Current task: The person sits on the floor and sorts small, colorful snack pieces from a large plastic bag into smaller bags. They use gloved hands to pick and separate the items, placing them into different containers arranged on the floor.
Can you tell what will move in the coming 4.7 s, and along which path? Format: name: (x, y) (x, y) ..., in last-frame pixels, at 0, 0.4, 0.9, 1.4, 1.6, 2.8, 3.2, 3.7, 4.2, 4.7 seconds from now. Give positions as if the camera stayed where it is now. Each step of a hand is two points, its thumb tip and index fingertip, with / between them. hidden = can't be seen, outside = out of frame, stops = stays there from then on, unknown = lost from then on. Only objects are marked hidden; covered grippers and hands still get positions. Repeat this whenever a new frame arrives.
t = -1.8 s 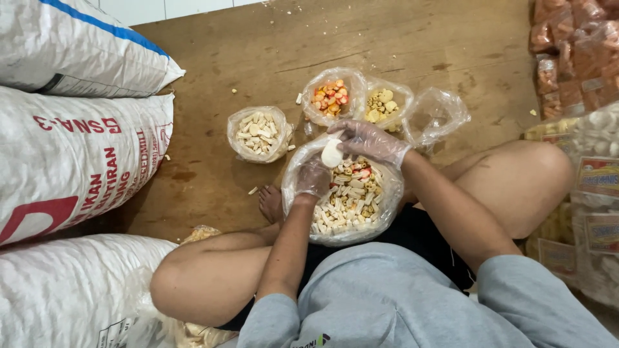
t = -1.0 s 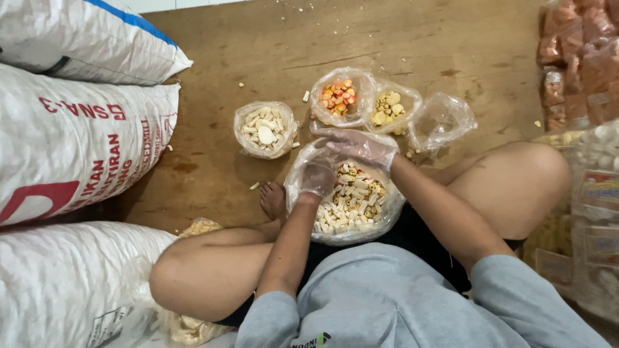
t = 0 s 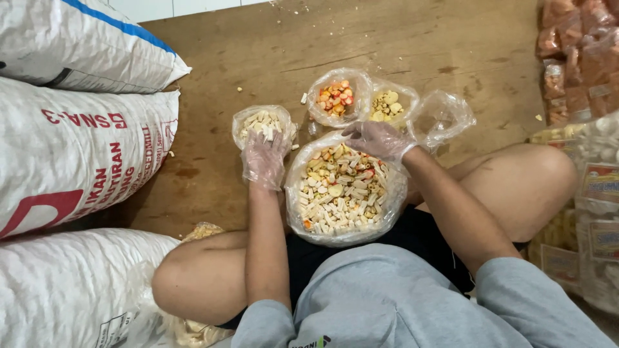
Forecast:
bunch of white stick crackers: hidden hidden hidden hidden (340, 155) (338, 147) (314, 141) hidden hidden hidden
left hand: (249, 130)/(262, 133) (254, 125)/(268, 122) (346, 170)/(342, 170) (337, 170)/(340, 167) (335, 172)/(332, 172) (331, 133)/(348, 139) (303, 125)/(311, 129) (249, 130)/(273, 125) (334, 184)/(331, 186) (331, 179)/(327, 180)
right hand: (345, 145)/(345, 137) (349, 163)/(350, 155) (345, 168)/(351, 165) (339, 166)/(345, 164) (341, 147)/(342, 152) (340, 145)/(339, 142) (337, 136)/(333, 130) (338, 162)/(339, 152) (348, 161)/(347, 157) (346, 154)/(350, 157)

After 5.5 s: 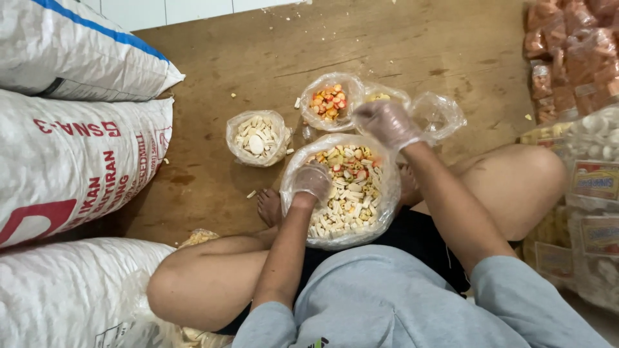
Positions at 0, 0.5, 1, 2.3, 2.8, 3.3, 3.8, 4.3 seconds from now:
round yellow cracker: hidden hidden hidden hidden hidden (325, 164) (333, 137) (384, 96)
left hand: (324, 181)/(316, 180) (333, 169)/(333, 171) (291, 130)/(301, 131) (321, 181)/(317, 177) (332, 183)/(321, 172) (321, 177)/(313, 170) (310, 171)/(307, 168) (307, 170)/(307, 168)
right hand: (349, 126)/(351, 116) (370, 104)/(367, 96) (341, 139)/(336, 129) (334, 160)/(337, 161) (335, 152)/(340, 157) (331, 167)/(325, 157) (341, 130)/(339, 131) (373, 100)/(384, 90)

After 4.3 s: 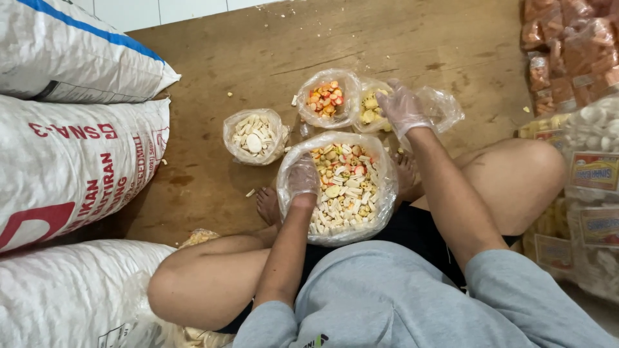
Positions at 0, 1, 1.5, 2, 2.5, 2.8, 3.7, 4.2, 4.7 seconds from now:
round white cracker: hidden (334, 158) (280, 135) (267, 140) stops
round yellow cracker: hidden hidden hidden hidden hidden hidden (344, 146) (347, 150) (385, 103)
left hand: (306, 169)/(306, 167) (331, 156)/(328, 143) (277, 138)/(269, 138) (308, 134)/(305, 132) (319, 178)/(315, 178) (323, 187)/(321, 183) (327, 184)/(328, 180) (330, 188)/(330, 185) (322, 188)/(322, 189)
right hand: (371, 98)/(382, 87) (339, 159)/(333, 145) (330, 137)/(324, 123) (330, 189)/(322, 170) (336, 173)/(341, 174) (349, 173)/(352, 171) (341, 149)/(337, 142) (347, 159)/(342, 154) (396, 78)/(396, 64)

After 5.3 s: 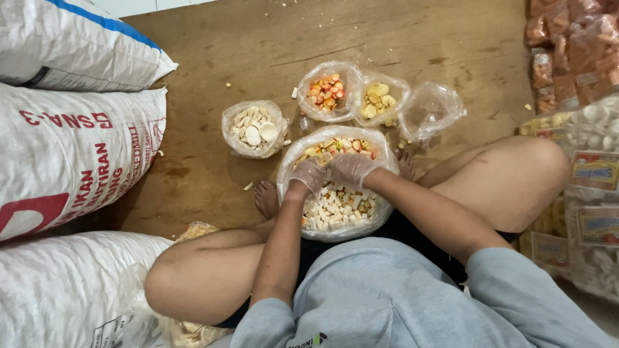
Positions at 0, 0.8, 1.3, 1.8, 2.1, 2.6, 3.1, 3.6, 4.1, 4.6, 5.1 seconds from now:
bunch of white stick crackers: hidden hidden hidden (335, 137) (337, 131) (328, 131) (277, 124) hidden hidden hidden hidden
left hand: (320, 173)/(318, 179) (338, 174)/(319, 164) (331, 176)/(328, 178) (338, 178)/(332, 182) (336, 175)/(335, 182) (326, 133)/(320, 125) (279, 128)/(267, 124) (314, 135)/(317, 135) (338, 186)/(334, 186) (340, 193)/(332, 193) (333, 158)/(337, 150)
right hand: (334, 180)/(329, 167) (330, 158)/(338, 163) (335, 151)/(337, 153) (339, 145)/(330, 132) (340, 140)/(332, 124) (329, 145)/(326, 129) (327, 130)/(324, 119) (340, 168)/(341, 170) (345, 173)/(350, 174) (335, 177)/(342, 166) (346, 168)/(347, 165)

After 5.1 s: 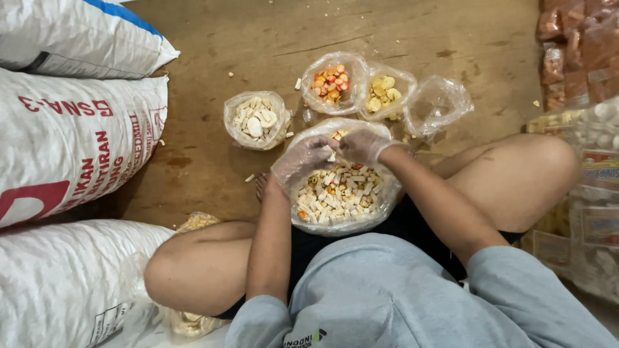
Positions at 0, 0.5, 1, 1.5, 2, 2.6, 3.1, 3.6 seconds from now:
left hand: (335, 151)/(340, 143) (337, 172)/(330, 169) (285, 122)/(262, 112) (315, 145)/(305, 147) (322, 162)/(321, 158) (330, 130)/(334, 129) (262, 113)/(253, 116) (320, 131)/(324, 131)
right hand: (348, 162)/(349, 158) (345, 156)/(347, 150) (344, 157)/(345, 149) (333, 157)/(336, 157) (335, 159)/(343, 157) (323, 144)/(324, 131) (326, 162)/(325, 151) (326, 155)/(328, 157)

